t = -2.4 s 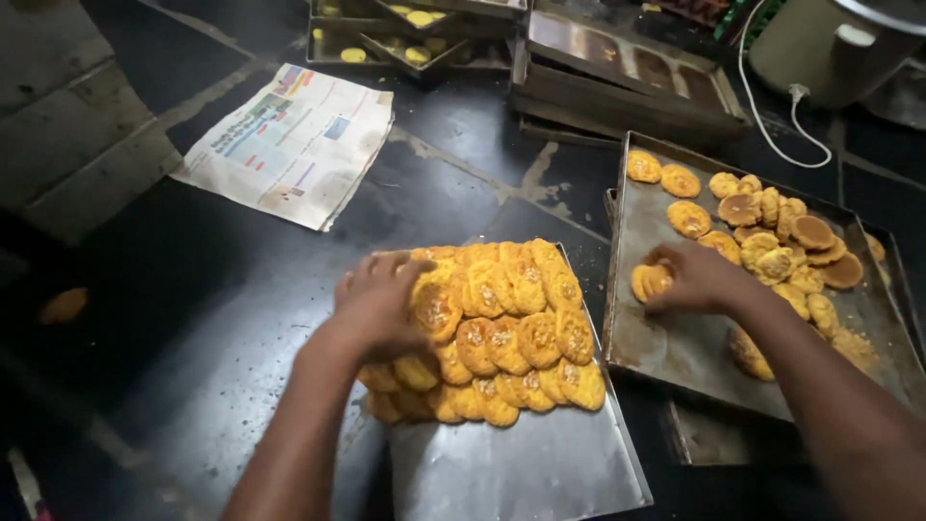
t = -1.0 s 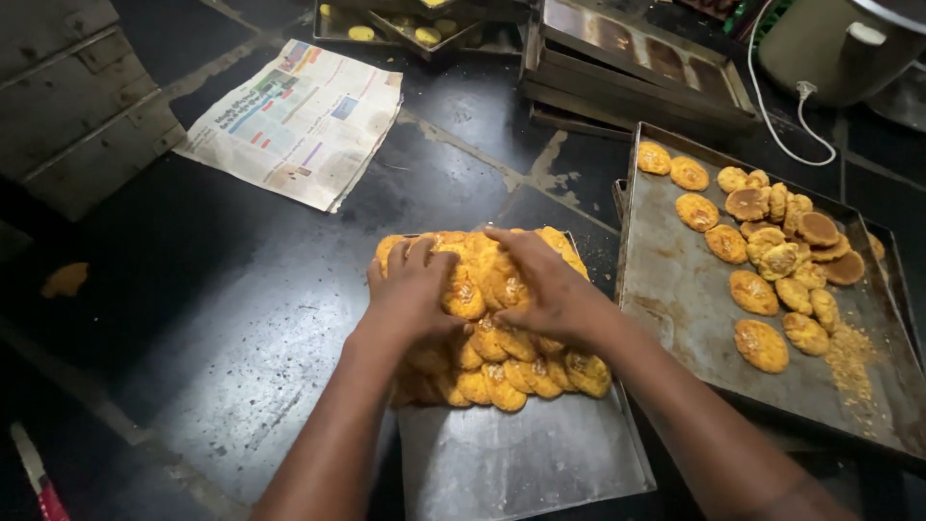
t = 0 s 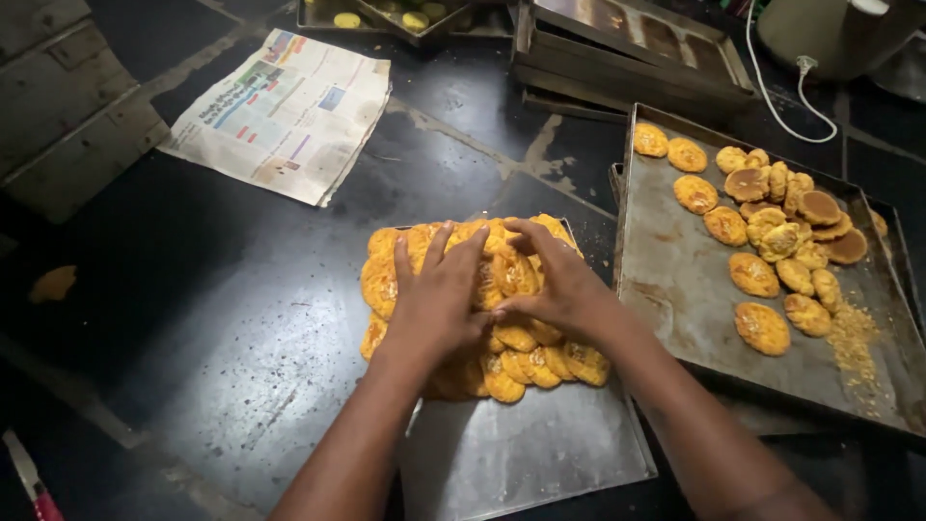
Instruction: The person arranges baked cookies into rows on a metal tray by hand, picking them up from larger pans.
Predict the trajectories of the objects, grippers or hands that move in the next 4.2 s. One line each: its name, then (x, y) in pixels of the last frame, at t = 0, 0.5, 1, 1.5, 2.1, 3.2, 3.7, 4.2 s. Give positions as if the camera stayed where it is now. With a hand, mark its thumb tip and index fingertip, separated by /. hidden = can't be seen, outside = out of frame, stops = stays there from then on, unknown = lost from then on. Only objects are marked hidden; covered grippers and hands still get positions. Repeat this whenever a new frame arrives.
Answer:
golden cookie: (761, 327) (761, 327) (761, 327) (769, 341) (652, 281) (547, 290) stops
left hand: (492, 318)/(479, 230) (483, 320)/(474, 231) (490, 326)/(480, 235) (509, 331)/(506, 251) (509, 324)/(502, 244) (508, 331)/(496, 242) (513, 327)/(505, 246) (509, 322)/(504, 250)
right hand: (500, 314)/(510, 223) (511, 311)/(510, 233) (504, 316)/(520, 236) (752, 368)/(765, 316) (642, 320)/(648, 244) (715, 292)/(750, 268) (725, 293)/(763, 272) (742, 290)/(762, 271)

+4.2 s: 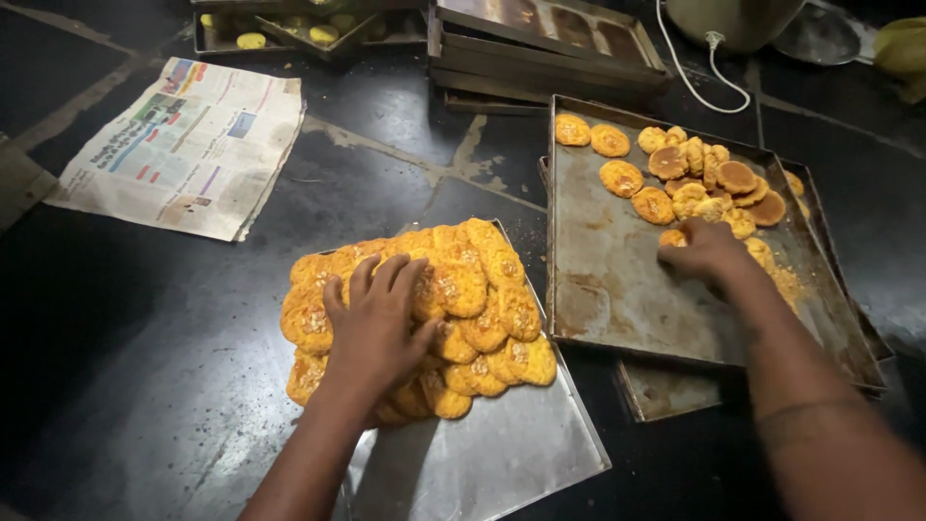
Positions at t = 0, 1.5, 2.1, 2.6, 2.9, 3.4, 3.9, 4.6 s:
golden cookie: (673, 242) (501, 274) (500, 265) stops
handful of golden cookies: (653, 205) (653, 205) (654, 217) (628, 188) (629, 149) (625, 167) (582, 143) (582, 237)
left hand: (437, 329)/(420, 258) (437, 325)/(417, 259) (442, 317)/(411, 250) (442, 318)/(417, 251) (442, 316)/(419, 251) (440, 317)/(421, 256) (443, 303)/(423, 252) (439, 272)/(433, 282)
right hand: (663, 255)/(680, 235) (494, 303)/(491, 238) (652, 230)/(659, 202) (615, 206)/(634, 173) (620, 174)/(641, 137) (614, 185)/(618, 160) (577, 165)/(577, 132) (567, 266)/(577, 233)

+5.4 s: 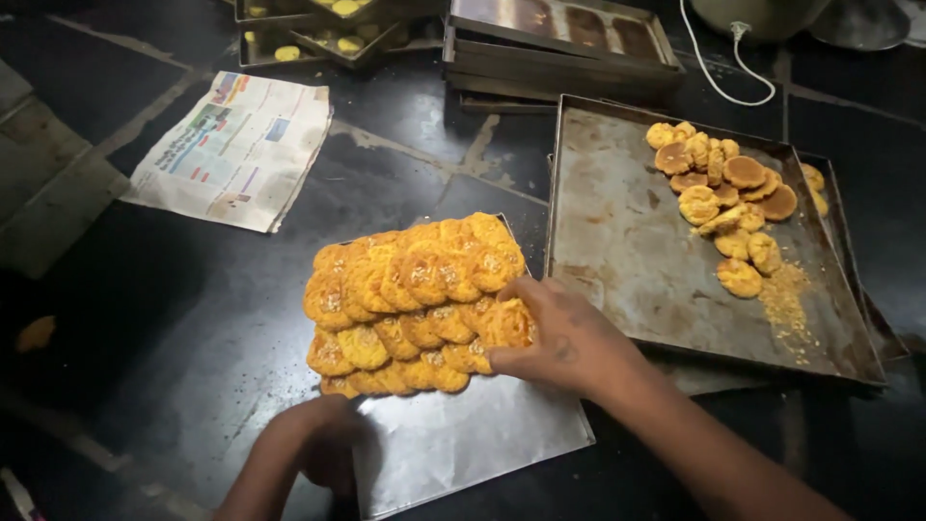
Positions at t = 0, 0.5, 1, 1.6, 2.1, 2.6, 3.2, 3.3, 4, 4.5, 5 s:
silver metal tray: (451, 359) (439, 324) (434, 311) (395, 319) stops
handful of golden cookies: (506, 326) (481, 350) (457, 358) (382, 365) (368, 377) (350, 375) (341, 377) (339, 378) (374, 376) (395, 370) (391, 374)
left hand: (364, 436)/(359, 431) (355, 441)/(347, 420) (344, 378)/(344, 375) (372, 342)/(363, 348) (337, 356)/(339, 364) (326, 367)/(318, 369) (317, 367)/(309, 369) (321, 366)/(318, 367) (354, 359)/(353, 327) (389, 383)/(378, 334) (386, 372)/(375, 330)
right hand: (495, 365)/(511, 293) (474, 374)/(484, 309) (449, 380)/(464, 319) (365, 388)/(409, 317) (371, 394)/(407, 334) (362, 395)/(396, 328) (351, 402)/(380, 334) (349, 399)/(383, 334) (384, 392)/(415, 334) (407, 379)/(448, 333) (404, 389)/(428, 338)

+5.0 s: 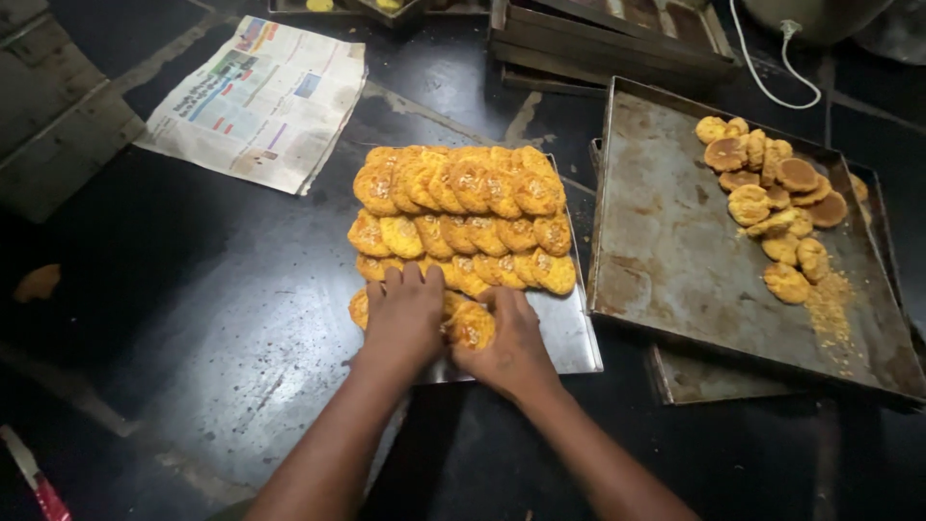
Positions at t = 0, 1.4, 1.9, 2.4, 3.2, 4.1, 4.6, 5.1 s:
large baking pan with broken cookies: (744, 229) (744, 229) (744, 229) (744, 229) (744, 229) (744, 229) (744, 229) (741, 261)
handful of golden cookies: (463, 323) (383, 305) (387, 291) (404, 303) (389, 287) (463, 281) (425, 290) (434, 301)
left hand: (438, 327)/(432, 285) (399, 335)/(347, 265) (400, 323)/(349, 270) (386, 313)/(339, 246) (404, 315)/(358, 245) (443, 300)/(375, 262) (404, 303)/(350, 274) (411, 312)/(349, 261)
right hand: (457, 345)/(486, 298) (406, 337)/(415, 301) (414, 328)/(416, 297) (438, 316)/(444, 290) (414, 322)/(424, 297) (699, 238)/(694, 207) (855, 284)/(877, 280) (904, 391)/outside

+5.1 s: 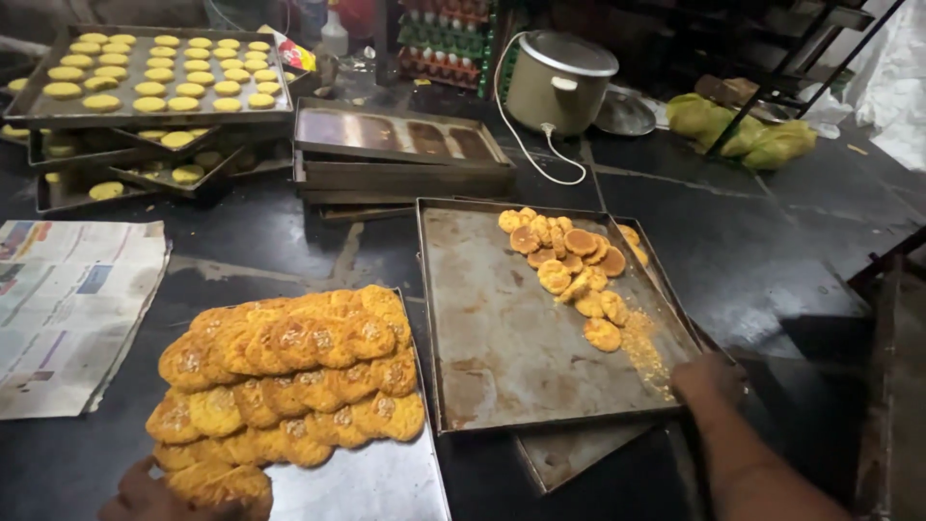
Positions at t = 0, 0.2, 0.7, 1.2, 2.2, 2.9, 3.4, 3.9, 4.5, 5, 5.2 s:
large baking pan with broken cookies: (538, 311) (545, 314) (538, 301) (513, 219) outside outside outside outside stops
handful of golden cookies: (220, 488) (211, 510) stops
golden cookie: hidden hidden hidden hidden hidden (546, 380) (546, 380) (546, 380) (546, 380) (545, 402) (542, 397)
left hand: (247, 487)/(151, 462) (253, 449)/(200, 405) (424, 348)/(412, 369) (374, 256)/(374, 296) (738, 256)/(706, 273) (894, 358)/(838, 362) (918, 363)/(864, 367) (568, 393)/(557, 388) (543, 466)/(544, 433) (354, 472)/(352, 443) (324, 443)/(327, 430)
right hand: (688, 367)/(741, 359) (689, 368)/(713, 360) (692, 357)/(716, 358) (653, 306)/(672, 312) outside unknown

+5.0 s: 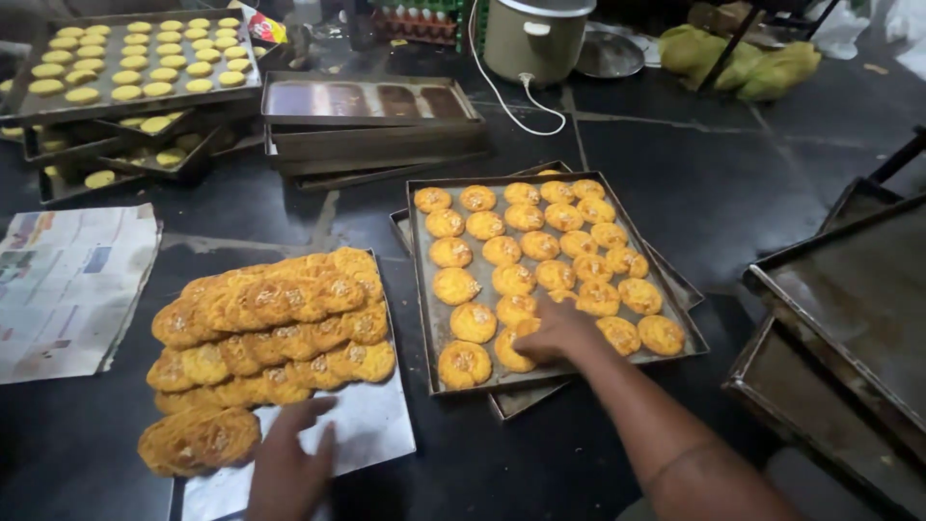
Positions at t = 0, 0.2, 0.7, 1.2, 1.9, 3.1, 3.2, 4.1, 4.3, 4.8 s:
silver metal tray: (287, 379) (287, 379) (287, 379) (295, 387) (310, 407) stops
row of overlapping golden cookies: (260, 305) (260, 305) (260, 305) (260, 305) (296, 344) (285, 337) (285, 336) (304, 330) (312, 333) (355, 299)
golden cookie: (517, 349) (512, 345) (464, 322) (515, 328) stops
left hand: (334, 426)/(330, 401) (304, 404)/(307, 393) (138, 400)/(129, 388) (132, 381)/(159, 416) (184, 367)/(189, 392) (181, 362)/(178, 386) (183, 362)/(181, 385) (280, 326)/(264, 328) (291, 327)/(277, 330) (280, 315)/(300, 317)
right hand: (519, 349)/(547, 308) (503, 369)/(506, 319) (452, 345)/(460, 314) (399, 485)/(362, 476) (373, 337)/(379, 297) (356, 343)/(361, 295) (356, 338)/(359, 295) (327, 361)/(326, 288) (311, 373)/(327, 285) (335, 328)/(363, 265)

